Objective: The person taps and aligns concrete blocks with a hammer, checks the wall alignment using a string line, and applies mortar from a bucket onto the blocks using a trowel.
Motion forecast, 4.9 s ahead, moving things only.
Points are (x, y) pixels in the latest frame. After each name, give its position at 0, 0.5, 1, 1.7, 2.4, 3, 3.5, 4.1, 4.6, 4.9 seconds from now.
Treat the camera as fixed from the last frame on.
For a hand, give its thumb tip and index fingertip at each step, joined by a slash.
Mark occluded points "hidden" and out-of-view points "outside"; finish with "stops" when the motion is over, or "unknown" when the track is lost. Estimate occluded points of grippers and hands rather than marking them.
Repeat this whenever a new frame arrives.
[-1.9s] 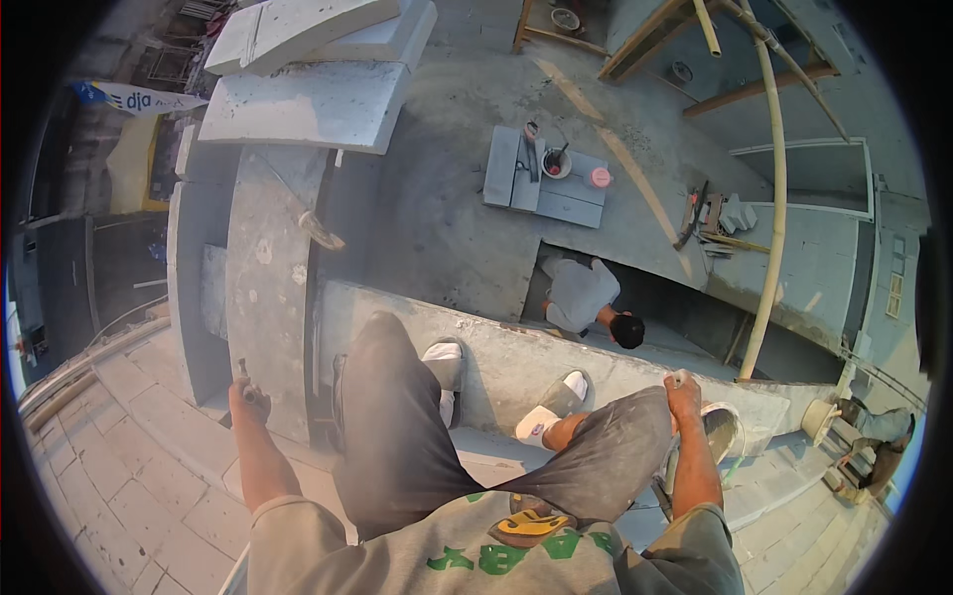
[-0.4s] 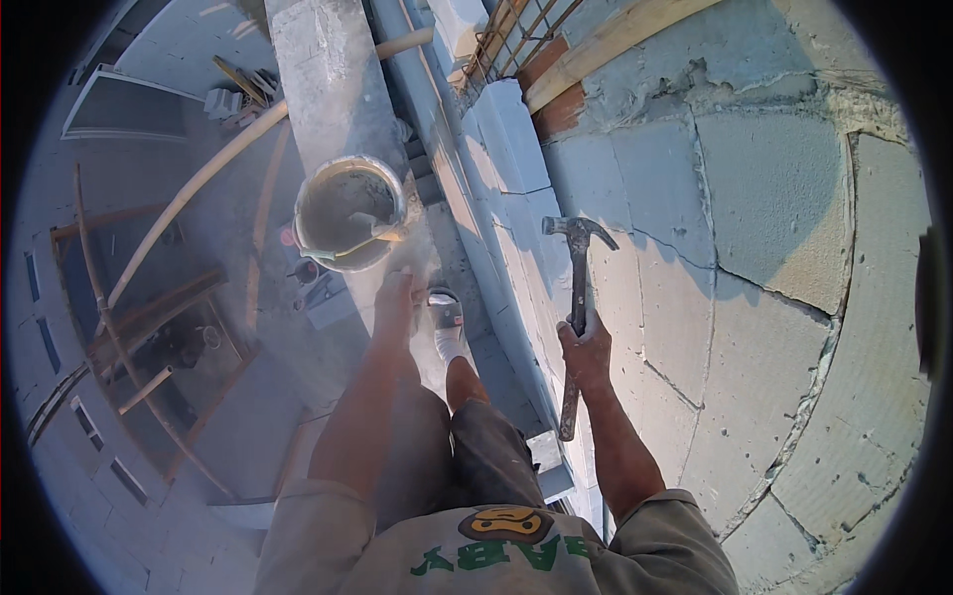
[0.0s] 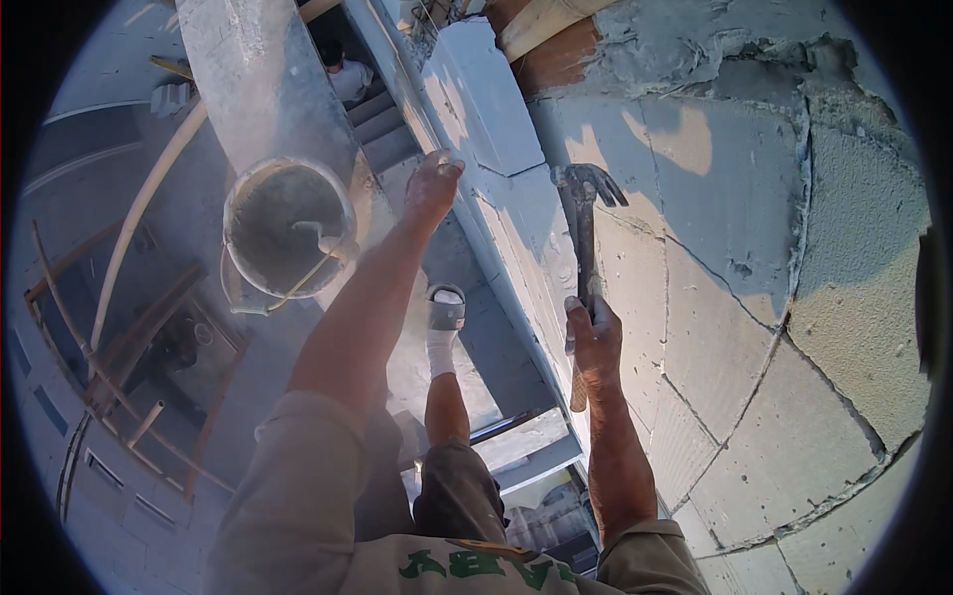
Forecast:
claw hammer: (585, 271) (561, 184) (549, 106) (554, 104) (549, 120) (554, 119) (535, 131) (537, 136) (536, 130) (562, 181)
left hand: (459, 160)/(446, 155) (518, 147)/(481, 143) (511, 146)/(481, 144) (513, 138)/(460, 128) (515, 121)/(464, 115) (518, 120)/(465, 113) (516, 121)/(461, 111) (513, 122)/(459, 111) (511, 122)/(462, 111) (518, 121)/(466, 114)
right hand: (568, 302)/(570, 316) (566, 203)/(560, 224) (553, 124)/(548, 142) (554, 126)/(548, 145) (557, 135)/(549, 149) (557, 139)/(551, 152) (545, 141)/(543, 153) (549, 147)/(541, 165) (541, 137)/(543, 158) (575, 209)/(561, 228)

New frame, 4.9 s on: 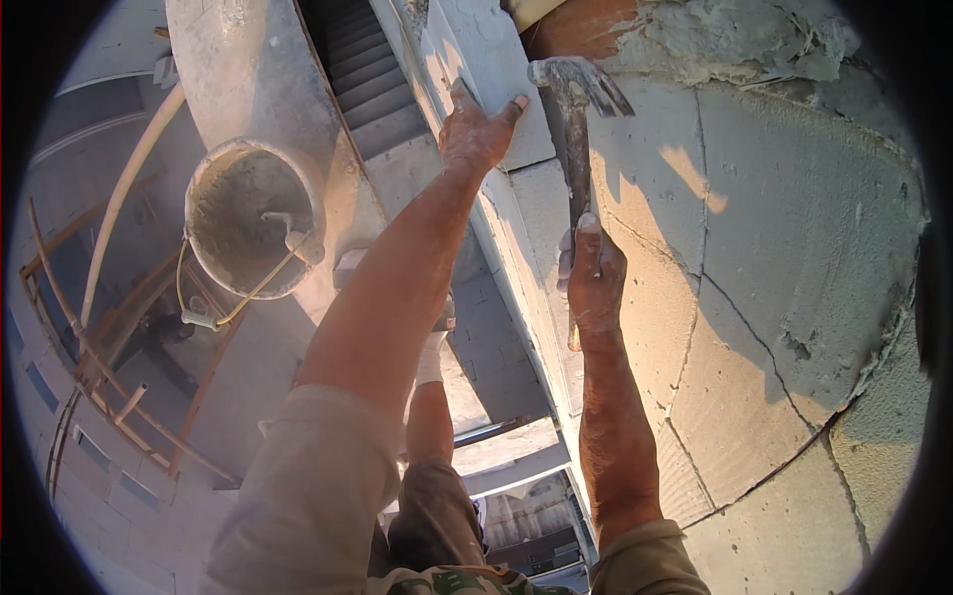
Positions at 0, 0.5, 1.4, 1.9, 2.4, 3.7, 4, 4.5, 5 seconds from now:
claw hammer: (578, 186) (540, 411) (525, 494) (479, 521) (426, 512) (412, 497) (433, 477) (430, 464) (430, 464)
left hand: (528, 105)/(466, 93) (371, 237)/(368, 236) (375, 341)/(335, 305) (515, 490)/(490, 457) (466, 398)/(460, 392) (561, 480)/(559, 459) (558, 488)/(562, 469) (552, 502)/(558, 485) (589, 550)/(593, 537)
right hand: (591, 225)/(570, 244) (551, 435)/(533, 455) (527, 545)/(519, 549) (471, 553)/(468, 551) (412, 549)/(410, 540) (417, 521)/(412, 512) (439, 491)/(433, 489) (434, 481)/(425, 477) (459, 546)/(452, 541)

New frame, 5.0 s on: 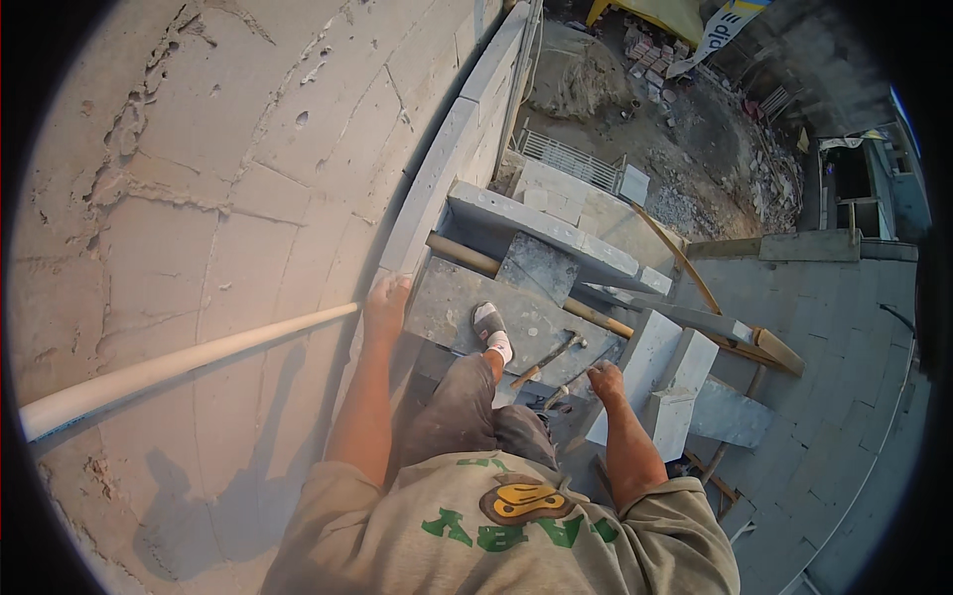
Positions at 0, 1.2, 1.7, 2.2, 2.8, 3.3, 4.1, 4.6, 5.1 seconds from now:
left hand: (402, 284)/(395, 277) (275, 215)/(282, 242) (275, 220)/(276, 257) (428, 152)/(416, 164) (479, 84)/(463, 83) stops
right hand: (585, 370)/(591, 372) (635, 302)/(637, 307) (659, 251)/(663, 253) (648, 246)/(650, 251) (550, 124)/(559, 128) (548, 25)/(548, 34) (542, 15)/(539, 21) (547, 19)/(543, 22) (534, 30)/(534, 33)

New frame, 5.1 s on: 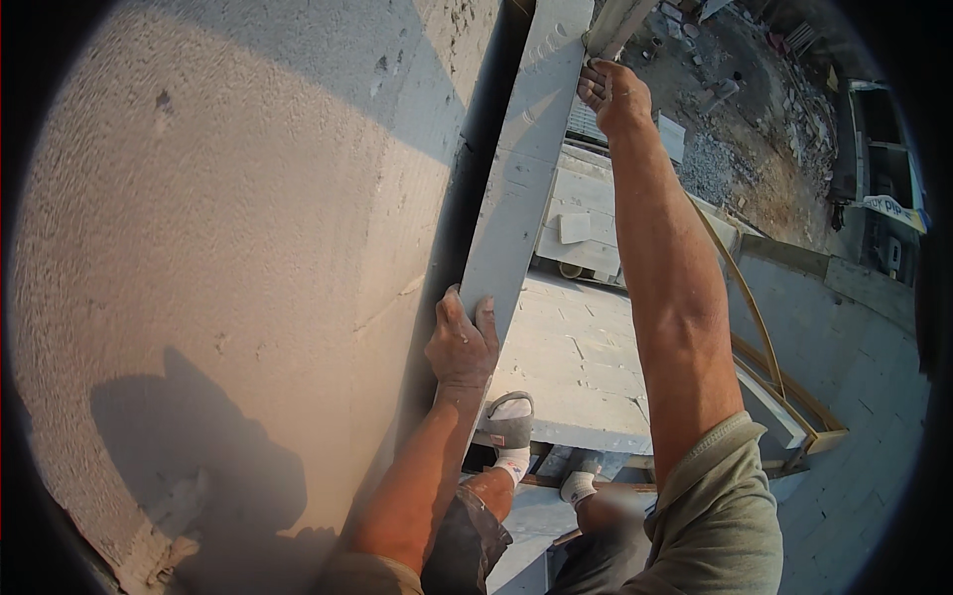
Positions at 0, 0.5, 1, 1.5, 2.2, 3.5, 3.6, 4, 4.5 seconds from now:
thin white string line: hidden hidden (525, 278) (530, 298) (536, 288) (540, 290) (551, 292) (544, 300) (545, 307)
right hand: (596, 61)/(592, 63) (633, 36)/(626, 39) outside outside outside outside outside outside outside

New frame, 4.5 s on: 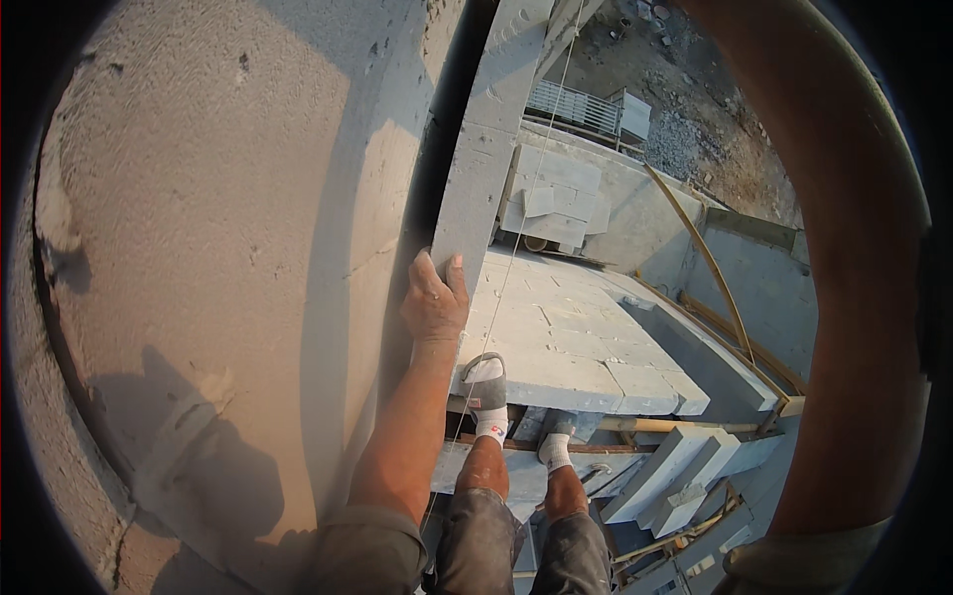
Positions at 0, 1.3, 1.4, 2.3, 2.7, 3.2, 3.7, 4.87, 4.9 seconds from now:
thin white string line: (511, 265) (520, 260) (518, 259) (500, 249) stops

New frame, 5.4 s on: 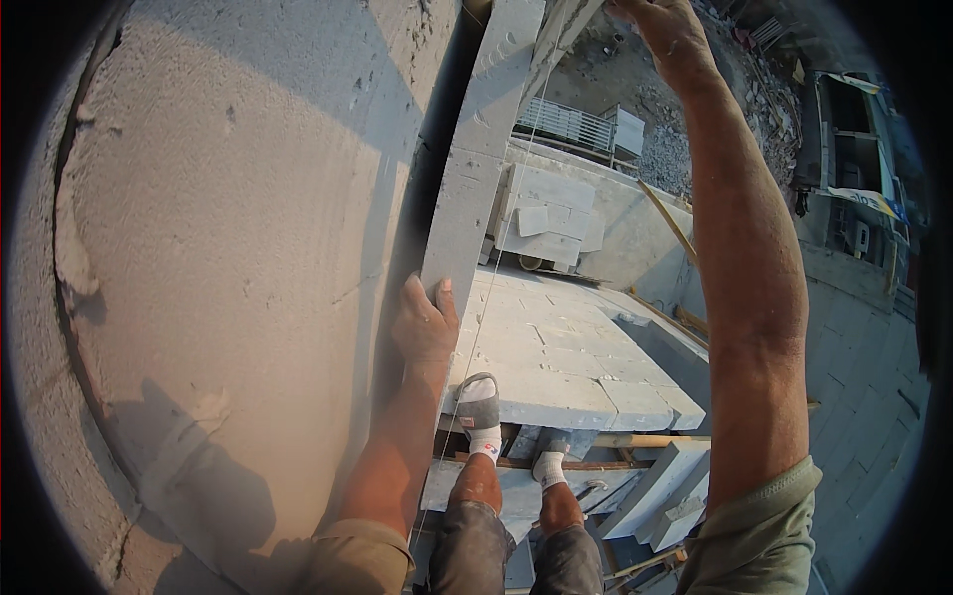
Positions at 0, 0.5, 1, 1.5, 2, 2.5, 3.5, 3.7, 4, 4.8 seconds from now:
thin white string line: (494, 271) (493, 272) (474, 287) (474, 287) hidden hidden hidden hidden hidden hidden
left hand: (446, 284)/(414, 277) (445, 285)/(414, 277) (444, 284)/(414, 276) (415, 343)/(398, 333) (379, 560)/(347, 539) unknown
right hand: outside outside outside (627, 298)/(625, 295) (651, 486)/(652, 483) (708, 476)/(705, 466) (675, 548)/(675, 540) (662, 565)/(661, 556) (634, 593)/(633, 588) outside

